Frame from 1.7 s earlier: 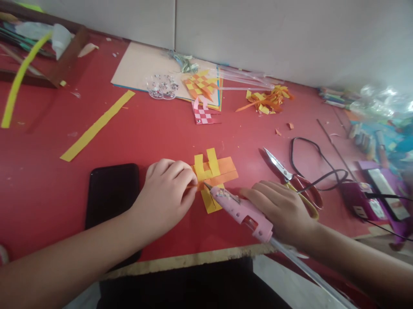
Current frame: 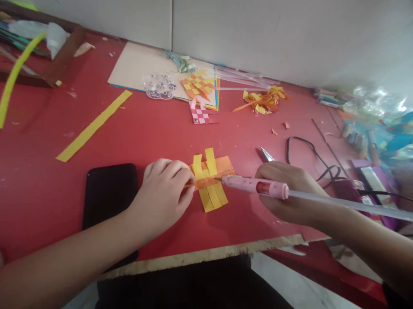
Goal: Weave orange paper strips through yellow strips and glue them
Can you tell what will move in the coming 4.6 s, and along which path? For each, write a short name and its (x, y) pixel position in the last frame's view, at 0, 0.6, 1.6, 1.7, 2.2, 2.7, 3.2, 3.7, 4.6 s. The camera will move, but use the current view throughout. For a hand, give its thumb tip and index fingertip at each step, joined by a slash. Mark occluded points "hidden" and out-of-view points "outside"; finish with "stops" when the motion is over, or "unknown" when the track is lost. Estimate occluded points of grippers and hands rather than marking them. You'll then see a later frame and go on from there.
pink hot glue gun: (255, 185) (254, 183) (282, 135) (274, 137) (271, 137) stops
left hand: (190, 185)/(189, 188) (188, 186)/(189, 188) (187, 184)/(190, 187) (187, 183)/(189, 187) (190, 184)/(192, 185) (190, 183)/(192, 185) (192, 185)/(200, 183) (217, 206)/(216, 181) (217, 205)/(215, 182)
right hand: (268, 188)/(268, 189) (271, 187)/(273, 188) (288, 139)/(286, 137) (286, 135)/(274, 135) (237, 165)/(230, 160) (225, 172)/(222, 162) (226, 177)/(219, 176) (227, 177)/(219, 176) (224, 173)/(220, 175)

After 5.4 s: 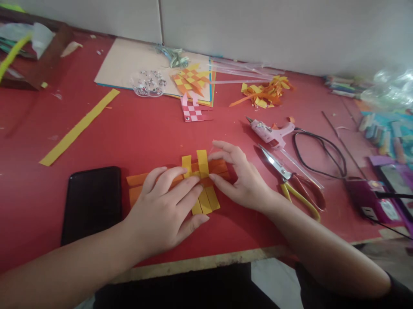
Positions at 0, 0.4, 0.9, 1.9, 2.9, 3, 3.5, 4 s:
left hand: (205, 213)/(205, 187) (205, 212)/(202, 188) (203, 211)/(204, 187) (204, 214)/(204, 185) (204, 214)/(202, 187) (205, 214)/(202, 187) (179, 190)/(188, 189) (173, 185)/(173, 185)
right hand: (215, 173)/(211, 147) (214, 177)/(199, 177) (221, 186)/(205, 187) (229, 202)/(211, 194) (229, 194)/(216, 195) (230, 195)/(218, 195) (229, 191)/(221, 196) (216, 170)/(204, 162)

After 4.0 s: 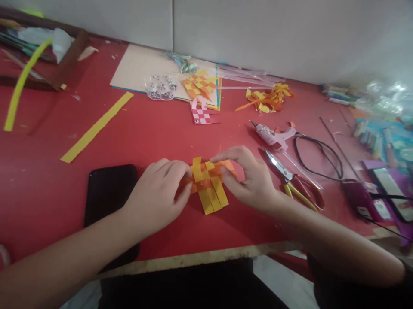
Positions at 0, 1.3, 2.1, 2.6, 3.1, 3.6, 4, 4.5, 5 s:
left hand: (186, 183)/(186, 183) (188, 186)/(193, 179) (189, 186)/(192, 181) stops
right hand: (226, 169)/(216, 162) (216, 195)/(201, 191) (212, 201)/(202, 197) (210, 203)/(204, 197) (217, 212)/(201, 197) (224, 208)/(210, 198) (222, 208)/(209, 198) (206, 206)/(204, 187) (199, 176)/(198, 171)

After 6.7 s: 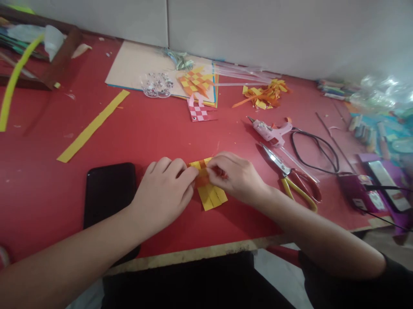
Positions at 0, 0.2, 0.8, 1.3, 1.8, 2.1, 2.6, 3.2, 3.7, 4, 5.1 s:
pink hot glue gun: (270, 133) (270, 133) (269, 134) (271, 187) (239, 199) (239, 200) (237, 180) (256, 162) (266, 138) stops
right hand: (213, 167)/(212, 172) (242, 140)/(237, 143) (281, 133)/(267, 129) (262, 188)/(252, 176) (243, 189)/(234, 185) (243, 192)/(235, 187) (243, 179)/(251, 178) (257, 161)/(267, 161) (285, 132)/(264, 130) (225, 147)/(218, 144) (214, 183)/(198, 187)

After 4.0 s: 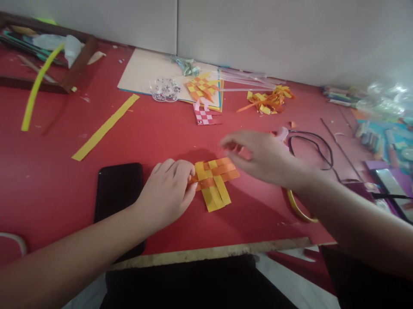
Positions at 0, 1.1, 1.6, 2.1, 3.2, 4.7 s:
left hand: (190, 182)/(189, 180) (192, 183)/(192, 178) (193, 182)/(193, 179) (192, 182)/(194, 179) (195, 185)/(204, 173) (204, 176)/(203, 156)
right hand: (229, 150)/(222, 147) (217, 185)/(202, 189) (216, 195)/(201, 196) (219, 200)/(207, 201) (223, 208)/(206, 198) (254, 180)/(245, 183)

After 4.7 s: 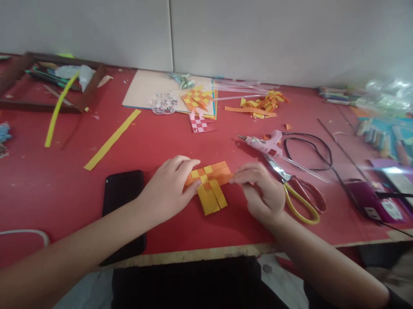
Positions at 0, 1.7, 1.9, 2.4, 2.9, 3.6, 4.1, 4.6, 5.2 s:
yellow and orange paper weave: (208, 183) (232, 240) (214, 229) (207, 196) (209, 194) (206, 195) (206, 200) stops
left hand: (199, 180)/(198, 161) (217, 208)/(234, 230) (210, 212)/(222, 228) (171, 178)/(209, 173) (204, 200)/(201, 190) (198, 192)/(190, 181) (197, 194)/(193, 183) (196, 184)/(191, 177) (189, 168)/(191, 174)
right hand: (245, 182)/(235, 185) (268, 192)/(245, 145) (245, 209)/(220, 183) (222, 173)/(214, 167) (225, 166)/(220, 163) (210, 186)/(212, 179) (209, 187)/(212, 183) (211, 184)/(211, 182) (196, 192)/(195, 181)

